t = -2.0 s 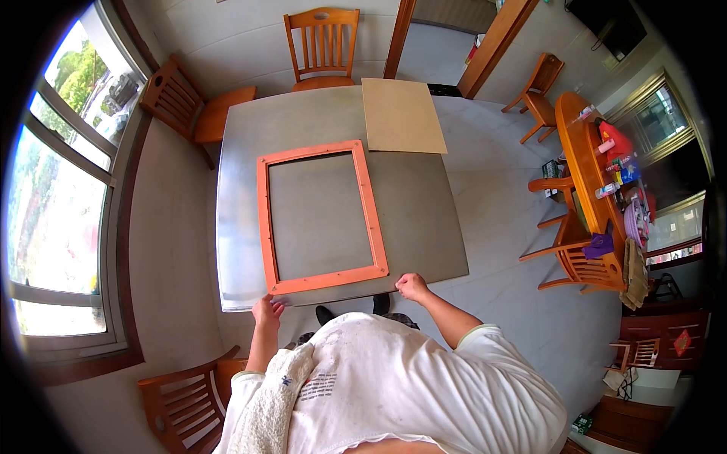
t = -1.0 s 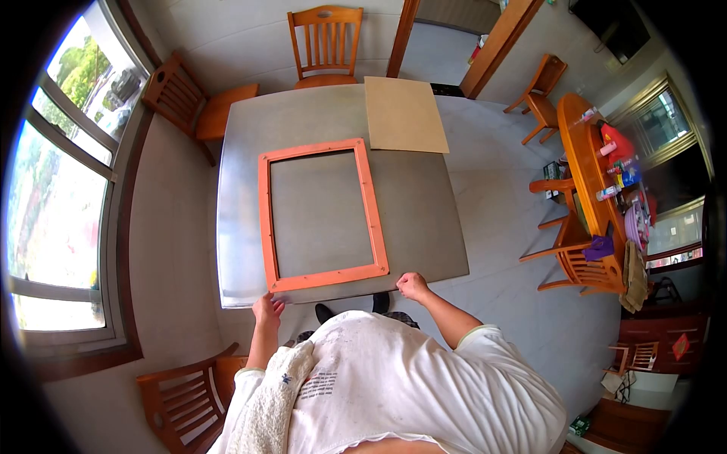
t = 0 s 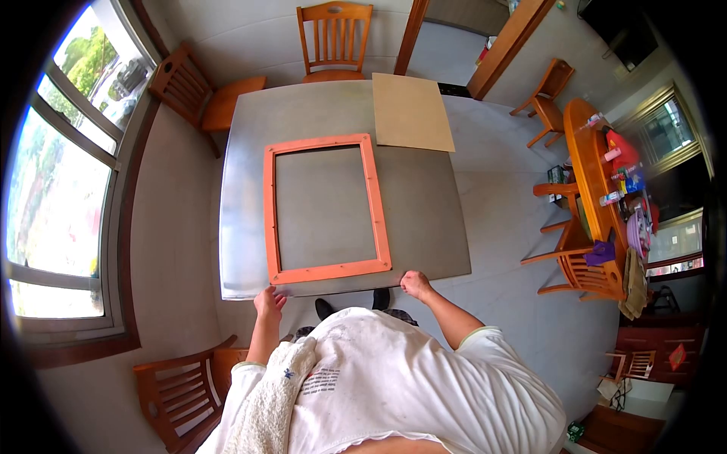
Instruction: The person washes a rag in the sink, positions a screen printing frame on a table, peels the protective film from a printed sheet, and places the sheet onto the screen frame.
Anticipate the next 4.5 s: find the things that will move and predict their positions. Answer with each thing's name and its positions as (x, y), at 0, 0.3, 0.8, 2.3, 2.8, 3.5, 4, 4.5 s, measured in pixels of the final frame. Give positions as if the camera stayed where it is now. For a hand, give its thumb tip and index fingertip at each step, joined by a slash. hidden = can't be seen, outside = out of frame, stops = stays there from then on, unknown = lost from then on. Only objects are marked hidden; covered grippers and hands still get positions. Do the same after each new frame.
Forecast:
left hand: (273, 286)/(272, 287) (273, 286)/(272, 287) (274, 284)/(272, 286) (299, 337)/(300, 343) (332, 381)/(329, 384) outside/(331, 453) outside outside
right hand: (403, 281)/(402, 285) (399, 281)/(402, 286) (398, 281)/(402, 286) (396, 344)/(397, 350) (406, 359)/(411, 356) (370, 348)/(371, 345) (381, 380)/(383, 378) (294, 388)/(300, 384)

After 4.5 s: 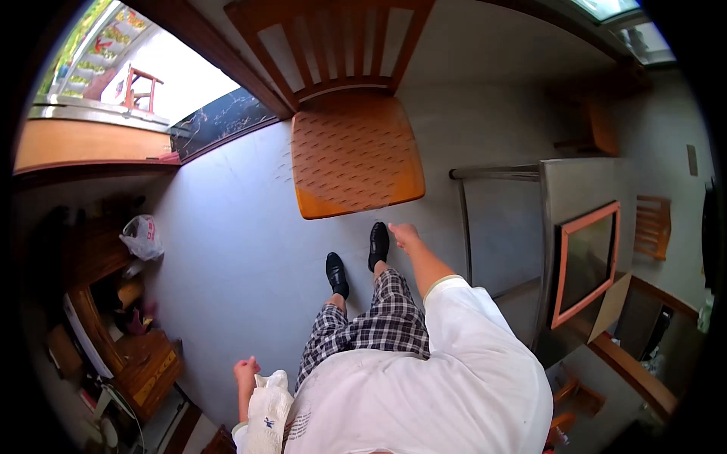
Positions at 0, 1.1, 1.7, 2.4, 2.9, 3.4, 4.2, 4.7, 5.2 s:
clear rigid plastic sheet: (346, 165) (218, 209) (171, 279) (185, 279) (184, 287) stops
left hand: (254, 358)/(256, 364) (179, 346)/(131, 320) (94, 385)/(78, 363) (108, 393)/(83, 380) (109, 391)/(84, 375) (104, 392)/(79, 377) stops
right hand: (388, 226)/(392, 231) (152, 318)/(168, 329) (86, 393)/(97, 389) (93, 402)/(104, 392) (94, 403)/(105, 392) (92, 400)/(101, 394) (90, 397)/(101, 388) stops

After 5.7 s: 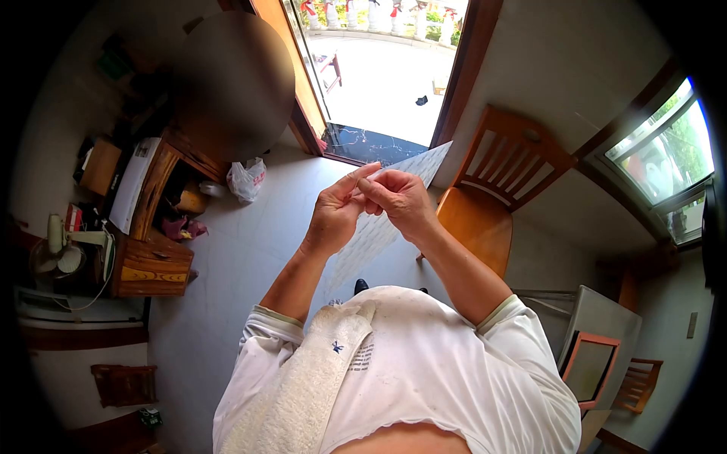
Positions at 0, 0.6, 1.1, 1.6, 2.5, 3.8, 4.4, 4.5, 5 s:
clear rigid plastic sheet: (381, 219) (380, 216) (380, 212) (381, 208) (378, 203) (377, 209) (385, 158) (385, 159) (372, 208)
left hand: (367, 192)/(377, 166) (366, 189)/(376, 163) (367, 184)/(376, 160) (365, 180)/(374, 156) (364, 177)/(373, 153) (362, 182)/(368, 156) (354, 188)/(367, 162) (354, 187)/(367, 161) (350, 176)/(356, 158)
right hand: (365, 181)/(363, 192) (366, 177)/(362, 187) (365, 173)/(361, 184) (364, 169)/(360, 180) (363, 166)/(359, 177) (363, 174)/(358, 181) (361, 179)/(357, 183) stops

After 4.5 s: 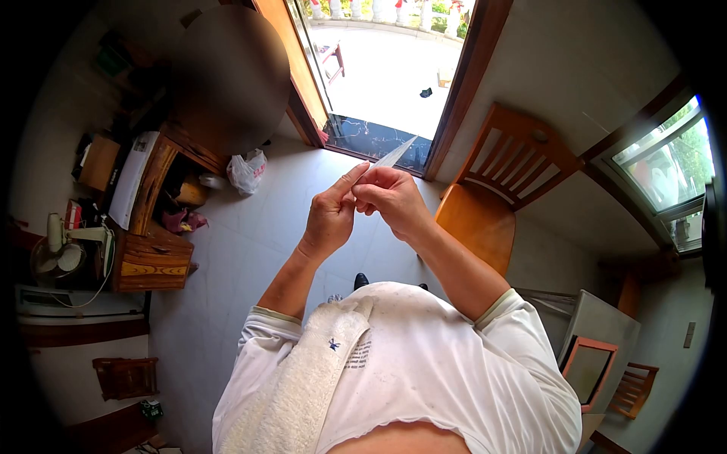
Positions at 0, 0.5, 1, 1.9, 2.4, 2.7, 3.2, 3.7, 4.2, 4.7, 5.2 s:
clear rigid plastic sheet: (384, 165) (369, 217) (341, 189) (325, 183) (271, 170) (210, 156) (244, 155) (306, 159) (388, 176) (396, 152) (409, 201)
clear protective film: hidden hidden (374, 180) (440, 149) (424, 202) (476, 198) (370, 155) stops
left hand: (351, 194)/(365, 166) (346, 183)/(353, 163) (263, 150)/(282, 141) (241, 150)/(258, 140) (150, 170)/(160, 155) (124, 171)/(134, 157) (173, 143)/(189, 135) (209, 125)/(230, 121) (344, 152)/(337, 129) (403, 180)/(402, 159) (392, 170)/(400, 153)
right hand: (359, 186)/(357, 190) (356, 187)/(355, 189) (376, 204)/(376, 208) (420, 156)/(412, 163) (479, 222)/(478, 234) (502, 236)/(497, 242) (384, 152)/(388, 150) (404, 121)/(398, 119) (406, 155)/(403, 164) (399, 163)/(403, 176) (399, 162)/(397, 171)

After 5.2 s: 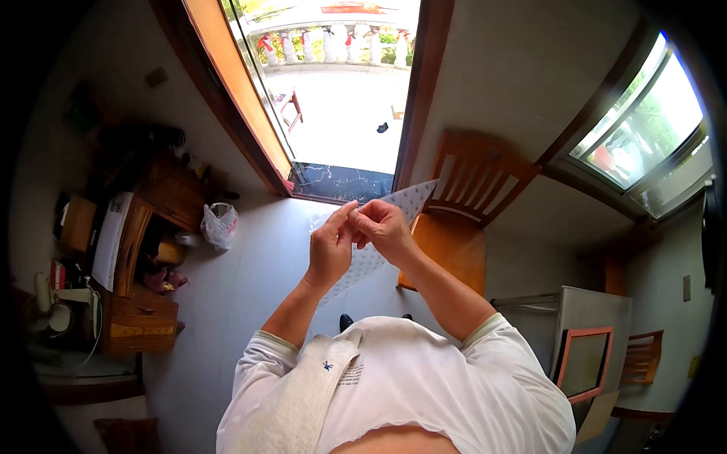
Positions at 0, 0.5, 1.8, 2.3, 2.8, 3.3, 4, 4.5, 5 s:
clear rigid plastic sheet: (369, 247) (357, 255) stops
left hand: (350, 222)/(355, 205) (335, 227)/(340, 210) (329, 227)/(334, 212) stops
right hand: (354, 214)/(355, 221) (336, 219)/(340, 225) (331, 221)/(333, 227) stops

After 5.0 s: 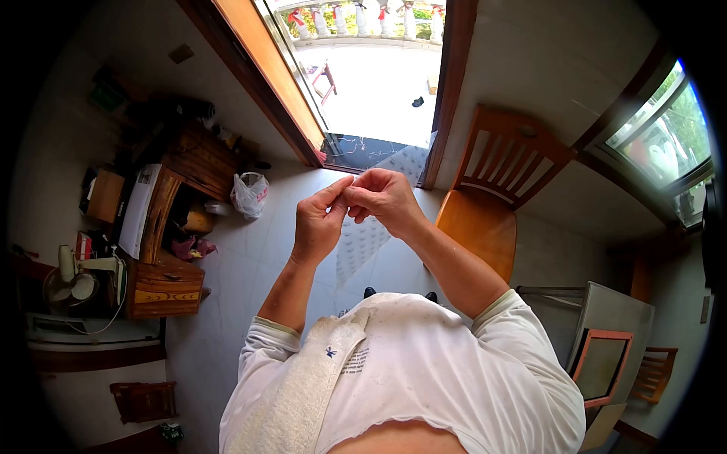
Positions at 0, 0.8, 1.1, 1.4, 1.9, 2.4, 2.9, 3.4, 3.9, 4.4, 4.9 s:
clear rigid plastic sheet: (371, 226) (367, 222) (360, 222) (363, 223) (363, 225) (364, 225) (360, 223) (344, 219) (314, 202) (277, 189) (237, 195)
printed protective film: hidden hidden hidden hidden hidden hidden hidden (354, 225) (361, 215) (377, 219) (402, 244)
left hand: (346, 195)/(351, 177) (344, 194)/(348, 175) (343, 197)/(349, 175) (345, 195)/(347, 176) (342, 197)/(346, 178) (345, 200)/(350, 180) (346, 196)/(349, 181) (306, 180)/(314, 179) (247, 172)/(259, 170) (190, 172)/(199, 168) (153, 183)/(162, 178)
right hand: (347, 189)/(350, 193) (346, 186)/(346, 189) (347, 188)/(347, 192) (350, 186)/(350, 189) (347, 190)/(347, 192) (349, 191)/(350, 191) (350, 193)/(355, 190) (354, 200)/(352, 200) (397, 214)/(396, 216) (436, 243)/(434, 243) (479, 267)/(477, 266)

